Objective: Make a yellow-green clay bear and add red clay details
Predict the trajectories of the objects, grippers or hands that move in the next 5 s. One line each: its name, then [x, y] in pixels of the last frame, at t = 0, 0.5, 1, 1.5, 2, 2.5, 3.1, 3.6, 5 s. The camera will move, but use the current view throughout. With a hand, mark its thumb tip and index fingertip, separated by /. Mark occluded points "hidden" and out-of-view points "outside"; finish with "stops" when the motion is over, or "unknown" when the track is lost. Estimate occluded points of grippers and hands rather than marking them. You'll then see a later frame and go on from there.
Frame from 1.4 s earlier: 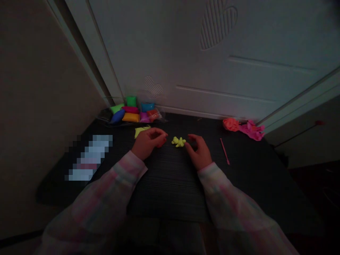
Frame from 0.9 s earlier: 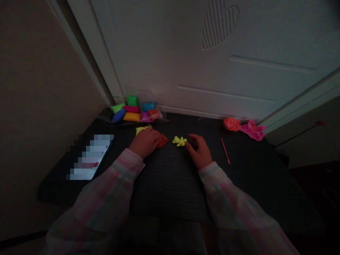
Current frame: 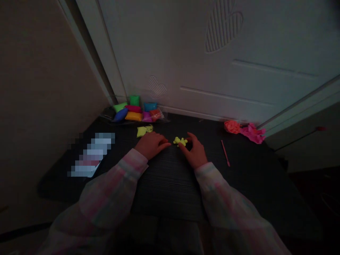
yellow-green clay bear: [180, 142] [184, 140] [181, 140] [180, 141] [193, 135] [189, 141] stops
left hand: [171, 145]/[166, 144] [177, 147]/[175, 136] [176, 144]/[176, 138] [176, 143]/[175, 136] [170, 142]/[171, 134] [169, 143]/[170, 136] [166, 150]/[170, 137] [168, 147]/[169, 140] [177, 143]/[174, 154]
right hand: [179, 144]/[186, 133] [184, 145]/[189, 132] [182, 147]/[190, 134] [180, 147]/[187, 134] [193, 138]/[193, 137] [189, 145]/[189, 140] [192, 144]/[193, 135] [204, 141]/[202, 134] [176, 153]/[173, 153]

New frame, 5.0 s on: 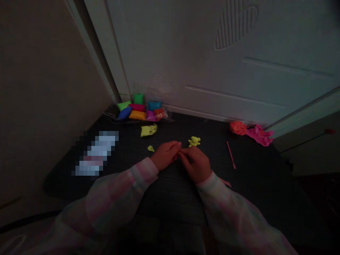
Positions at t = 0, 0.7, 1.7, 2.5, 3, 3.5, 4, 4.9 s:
left hand: [182, 144]/[179, 154] [184, 145]/[181, 153] [179, 139]/[176, 150] [184, 143]/[184, 156] [179, 138]/[173, 149] [174, 145]/[177, 136] [174, 143]/[178, 142] [180, 149]/[184, 147]
right hand: [181, 154]/[177, 154] [181, 154]/[179, 154] [180, 155]/[181, 155] [180, 154]/[180, 153] [188, 152]/[185, 155] [183, 153]/[178, 149] [179, 154]/[179, 153] [186, 149]/[187, 144]

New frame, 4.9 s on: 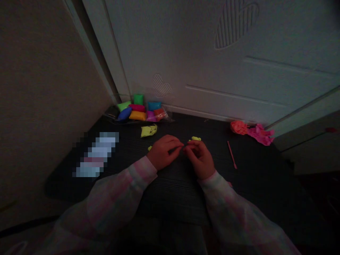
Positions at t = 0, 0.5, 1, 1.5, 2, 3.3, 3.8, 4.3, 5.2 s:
left hand: [180, 149]/[184, 147] [174, 142]/[177, 141] stops
right hand: [186, 150]/[188, 144] [175, 167]/[173, 168] [174, 186]/[171, 168] [175, 185]/[173, 164] [175, 184]/[174, 163] [176, 188]/[171, 168] [175, 191]/[169, 171] [176, 185]/[174, 166] [177, 186]/[172, 168]

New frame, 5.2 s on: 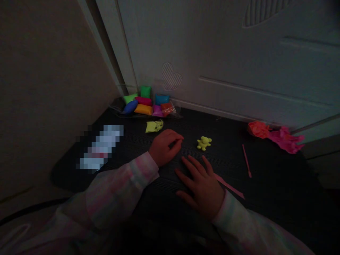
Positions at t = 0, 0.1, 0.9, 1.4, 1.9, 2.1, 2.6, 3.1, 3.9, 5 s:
pink plastic clay knife: [228, 186] [228, 186] [228, 186] [228, 186] [228, 186] [222, 182] [210, 172] [209, 167] [208, 161] [198, 166]
left hand: [181, 142]/[185, 141] [181, 141]/[185, 140] [181, 142]/[184, 141] [181, 142]/[185, 141] [182, 142]/[185, 141] [184, 149]/[186, 147] [180, 166]/[180, 168] [185, 164]/[185, 165] [190, 167]/[189, 165] [190, 165]/[189, 165]
right hand: [180, 189]/[176, 169] [181, 186]/[178, 167] [180, 187]/[178, 167] [180, 188]/[175, 170] [185, 182]/[182, 164] [200, 167]/[198, 158] [211, 174]/[214, 176] [209, 169]/[211, 173] [205, 166]/[202, 153] [202, 174]/[194, 161]

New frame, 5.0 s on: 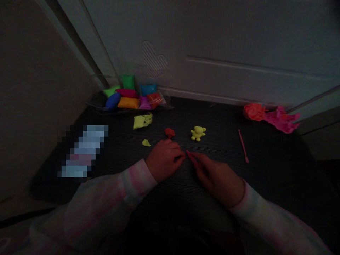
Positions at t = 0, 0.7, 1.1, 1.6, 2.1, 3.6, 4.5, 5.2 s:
pink plastic clay knife: [193, 159] [190, 162] [191, 161] [200, 155] [194, 152] stops
left hand: [184, 158]/[184, 158] [184, 158]/[184, 158] [184, 158]/[184, 159] [182, 152]/[182, 152] [190, 160]/[190, 160] [179, 147]/[178, 146] [179, 148]/[178, 146] [176, 142]/[177, 139]
right hand: [198, 166]/[189, 154] [195, 169]/[184, 159] [195, 168]/[185, 158] [202, 159]/[197, 153] [193, 168]/[190, 158] [229, 153]/[225, 164] [229, 154]/[226, 166] [182, 169]/[180, 169]

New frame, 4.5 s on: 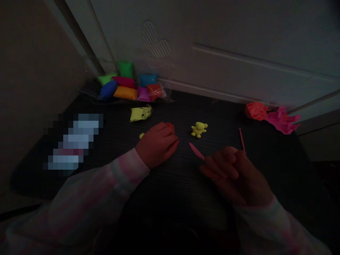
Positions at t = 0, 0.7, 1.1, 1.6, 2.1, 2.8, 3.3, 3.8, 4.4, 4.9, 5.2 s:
left hand: [179, 144]/[177, 142] [176, 137]/[176, 135] stops
right hand: [236, 153]/[231, 165] [180, 166]/[178, 165] [198, 160]/[188, 151] [187, 173]/[182, 162] [184, 177]/[181, 164] [195, 173]/[188, 162] [189, 172]/[184, 163] [187, 173]/[181, 163] [185, 174]/[180, 163] [189, 172]/[183, 162] [188, 172]/[182, 162]

